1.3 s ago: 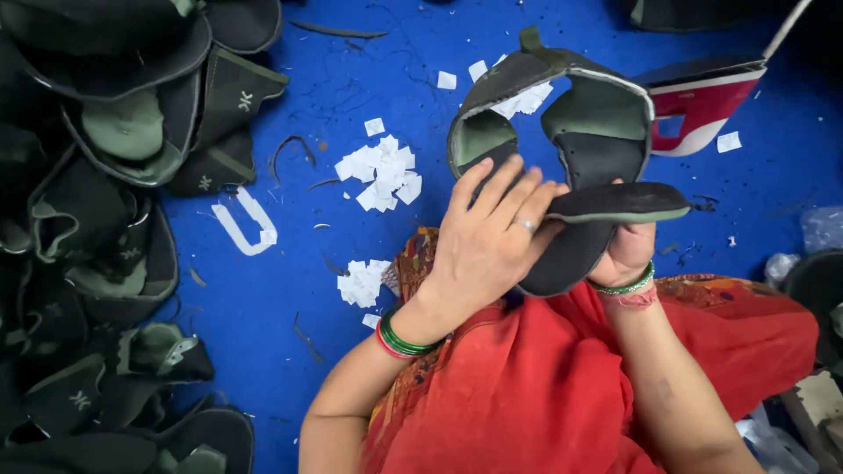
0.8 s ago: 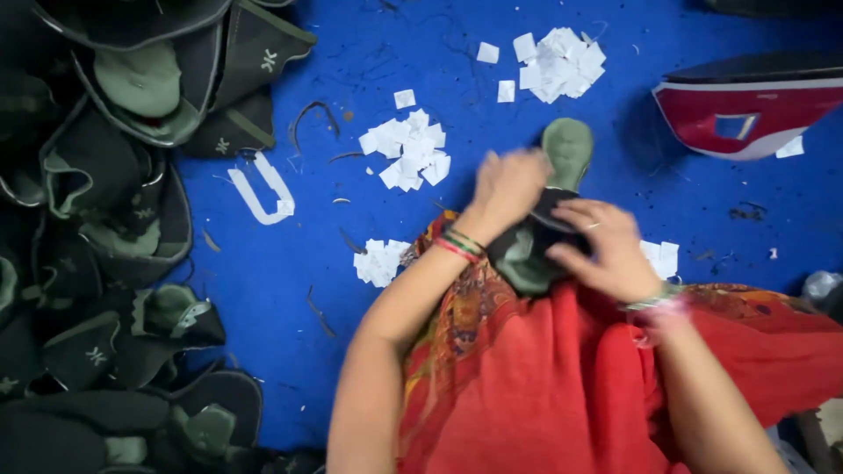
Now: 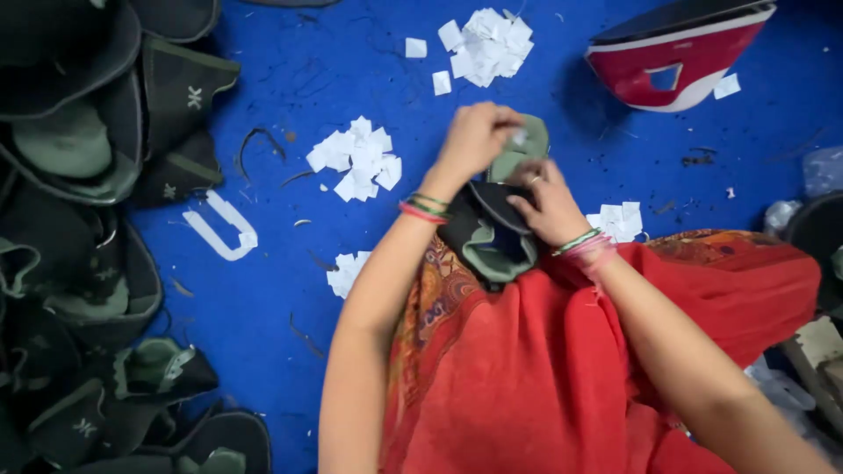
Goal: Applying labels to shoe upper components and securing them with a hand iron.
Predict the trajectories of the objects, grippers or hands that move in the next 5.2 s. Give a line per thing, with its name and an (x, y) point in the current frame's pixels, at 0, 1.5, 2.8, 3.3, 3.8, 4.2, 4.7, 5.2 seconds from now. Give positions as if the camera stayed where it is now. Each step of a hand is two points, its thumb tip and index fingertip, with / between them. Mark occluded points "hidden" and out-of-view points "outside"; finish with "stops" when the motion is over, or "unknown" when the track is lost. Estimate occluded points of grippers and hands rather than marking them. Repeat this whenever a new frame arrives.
red and white hand iron: (674, 58) (585, 116) (594, 133) (604, 58) (654, 61) (698, 64) stops
black and green shoe upper: (498, 217) (510, 218) (494, 206) (519, 204) hidden hidden hidden hidden
black and green shoe upper: (161, 373) (161, 373) (161, 373) (161, 373) (161, 373) (95, 431) (480, 99) (523, 120)
small white label: (519, 136) hidden hidden (551, 136) hidden hidden hidden hidden
left hand: (504, 124)/(517, 114) (498, 175)/(513, 130) (545, 246)/(524, 175) (553, 223)/(541, 175) outside (136, 406)/(71, 439) (488, 248)/(490, 228) (476, 165)/(453, 121)
right hand: (506, 203)/(509, 181) (551, 137)/(586, 106) (557, 157)/(588, 129) (592, 72)/(632, 48) (285, 304)/(301, 276) (627, 161)/(634, 151) (551, 137)/(507, 82) (580, 157)/(561, 102)

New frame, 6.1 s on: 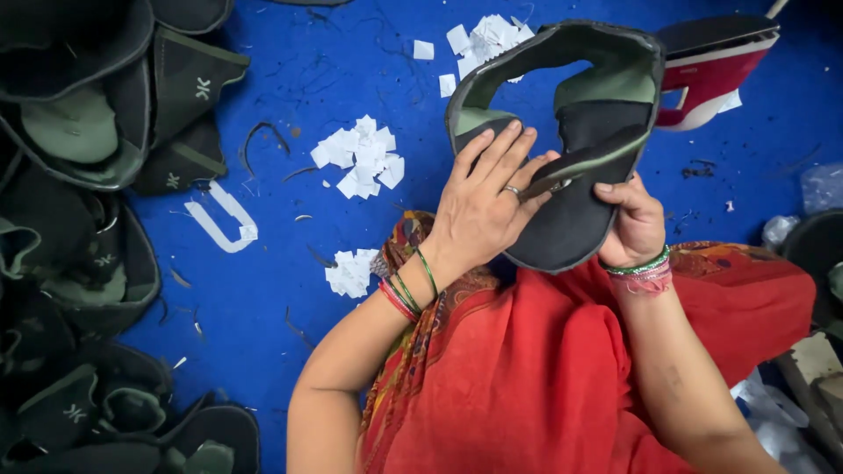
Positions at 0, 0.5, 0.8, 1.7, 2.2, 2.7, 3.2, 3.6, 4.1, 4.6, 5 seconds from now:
black and green shoe upper: (564, 147) (562, 162) (549, 230) (515, 193) (521, 204) (506, 214) (503, 217) (503, 214) (512, 217) (511, 215) (509, 196)
small white label: hidden hidden hidden hidden hidden hidden hidden hidden (549, 137) (447, 115) hidden
left hand: (542, 194)/(550, 151) (542, 205)/(543, 180) (553, 204)/(528, 216) (319, 259)/(315, 249) (382, 145)/(376, 131) (355, 135)/(360, 128) (369, 139)/(361, 131) (378, 123)/(380, 119) (545, 126)/(548, 123) (438, 117)/(444, 105) (341, 239)/(338, 233)
right hand: (601, 188)/(589, 146) (608, 196)/(603, 145) (624, 198)/(641, 148) (502, 209)/(503, 191) (510, 211)/(504, 195) (519, 207)/(515, 198) (510, 208)/(531, 166) (509, 204)/(543, 152) (513, 204)/(558, 150) (513, 202)/(545, 140) (513, 194)/(539, 141)

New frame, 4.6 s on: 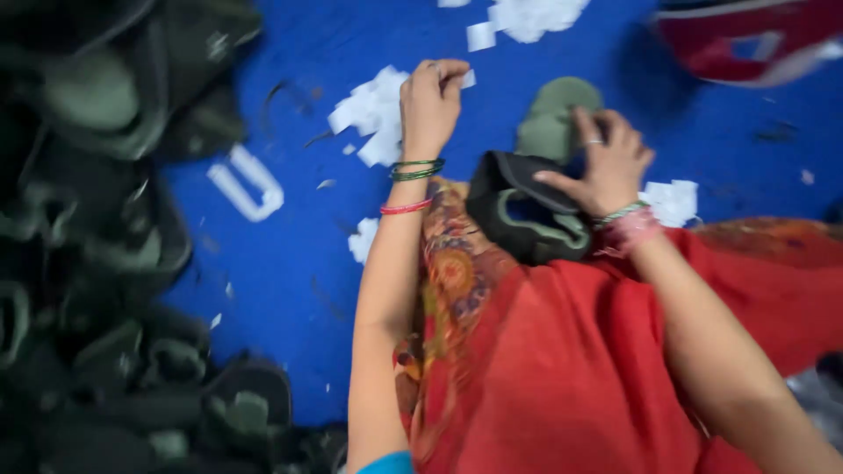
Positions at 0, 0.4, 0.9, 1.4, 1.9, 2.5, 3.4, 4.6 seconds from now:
red and white hand iron: (747, 37) (747, 37) (747, 37) (747, 37) (747, 37) (747, 37) (689, 45) (649, 100)
black and green shoe upper: (533, 191) (527, 172) (526, 176) (525, 182) (525, 198) (536, 201) (536, 202) (531, 192)
small white label: hidden hidden hidden (357, 204) (555, 130) (572, 109) (566, 106) hidden
left hand: (457, 81)/(464, 68) (351, 214)/(348, 208) (380, 210)/(366, 212) (355, 208)/(352, 199) (547, 129)/(551, 119) (561, 107)/(571, 96) (526, 148)/(557, 105) (562, 214)/(549, 172)
right hand: (537, 179)/(577, 109) (537, 168)/(570, 109) (536, 168)/(569, 104) (535, 170)/(572, 109) (529, 184)/(569, 121) (531, 188)/(576, 117) (687, 75)/(735, 54) (593, 134)/(631, 94)

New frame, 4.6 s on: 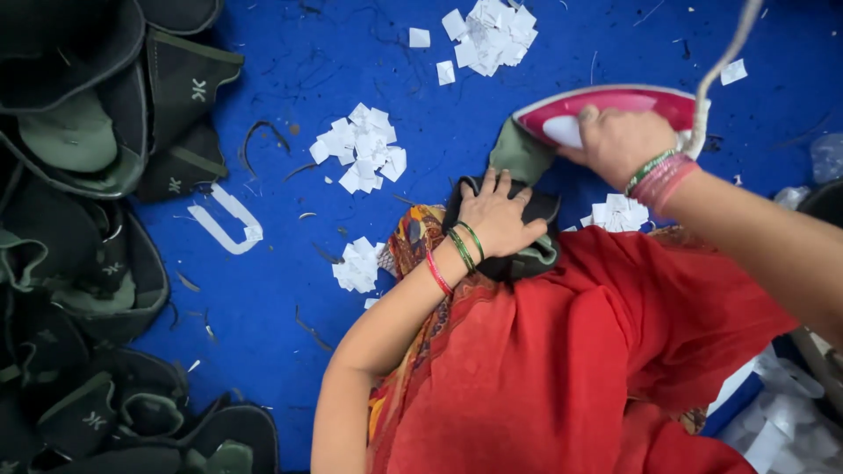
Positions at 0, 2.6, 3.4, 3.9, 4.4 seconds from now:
red and white hand iron: (609, 118) (673, 96) stops
black and green shoe upper: (188, 84) (178, 147) (549, 173) (516, 192) (510, 210)
left hand: (541, 227)/(527, 189) (238, 202)/(170, 157) (528, 221)/(535, 194) (395, 180)/(392, 173) (346, 253)/(337, 254)

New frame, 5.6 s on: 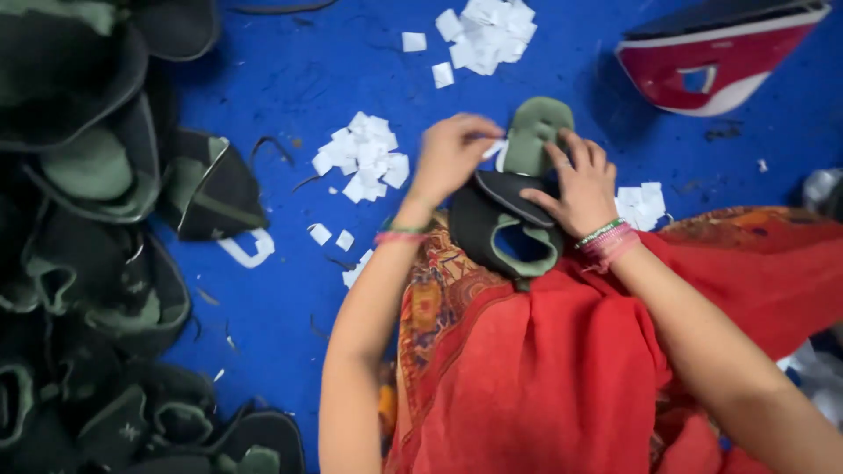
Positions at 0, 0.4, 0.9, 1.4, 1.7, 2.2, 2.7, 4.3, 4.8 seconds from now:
red and white hand iron: (711, 59) (711, 59) (711, 59) (686, 52) (620, 109) (594, 124) (606, 119) (691, 71) (691, 71)
black and green shoe upper: (511, 208) (523, 216) (527, 211) (531, 209) (532, 209) (513, 205) (514, 201) hidden hidden
black and green shoe upper: (211, 187) (211, 187) (211, 187) (211, 187) (211, 187) (211, 187) (211, 187) (211, 187) (336, 129)
small white label: (494, 149) (561, 122) (552, 123) (551, 119) hidden hidden hidden hidden hidden
left hand: (487, 141)/(494, 133) (562, 113)/(566, 108) (515, 166)/(542, 123) (511, 158)/(540, 116) (519, 154)/(540, 121) (556, 228)/(547, 185) (559, 226)/(548, 182) outside (308, 175)/(298, 135)
right hand: (525, 196)/(548, 146) (531, 199)/(564, 129) (531, 197)/(559, 129) (682, 72)/(718, 57) (571, 138)/(616, 104) (551, 136)/(594, 104) (566, 139)/(603, 107) (666, 101)/(657, 86) (536, 226)/(560, 162)

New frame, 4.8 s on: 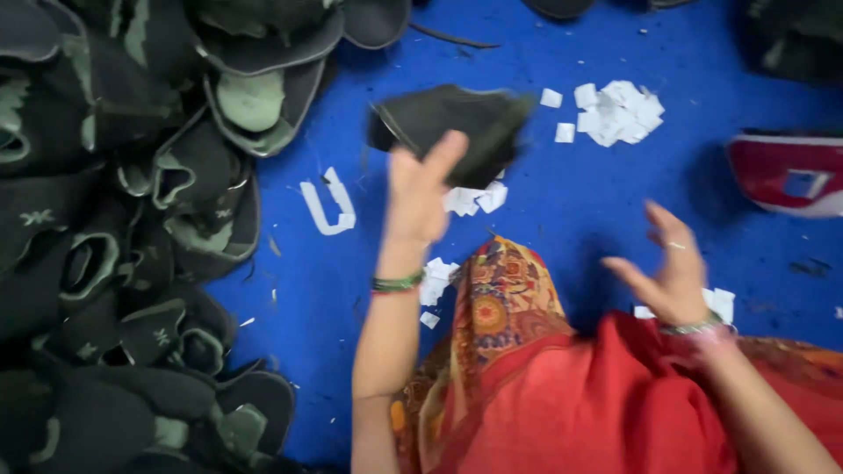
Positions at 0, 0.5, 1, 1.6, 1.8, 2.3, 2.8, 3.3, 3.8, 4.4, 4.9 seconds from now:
red and white hand iron: (790, 171) (790, 171) (790, 171) (790, 171) (790, 171) (790, 171) (790, 171) (790, 171) (790, 171) (798, 147) (732, 181)
black and green shoe upper: (450, 132) (611, 174) (596, 239) (580, 290) (580, 289) (578, 290) (573, 281) (571, 280) (565, 282) (570, 275) (572, 260)
small white label: hidden hidden hidden (572, 120) (572, 121) (633, 196) (637, 206) (642, 204) (630, 203) (630, 198) hidden
left hand: (457, 138)/(456, 108) (583, 161)/(592, 129) (628, 221)/(617, 200) (593, 226)/(592, 221) (615, 253)/(602, 251) (597, 283)/(612, 257) (619, 252)/(636, 221) (612, 253)/(621, 223) (618, 246)/(627, 202) (609, 242)/(626, 197) (637, 259)/(629, 220)
right hand: (612, 258)/(652, 206) (708, 190)/(658, 168) (716, 210)/(690, 190) (573, 128)/(575, 119) (572, 129)/(573, 121) (641, 203)/(647, 186) (646, 205)/(644, 196) (650, 205)/(651, 196) (635, 203)/(639, 197) (769, 159)/(795, 153) (654, 200)/(691, 178)

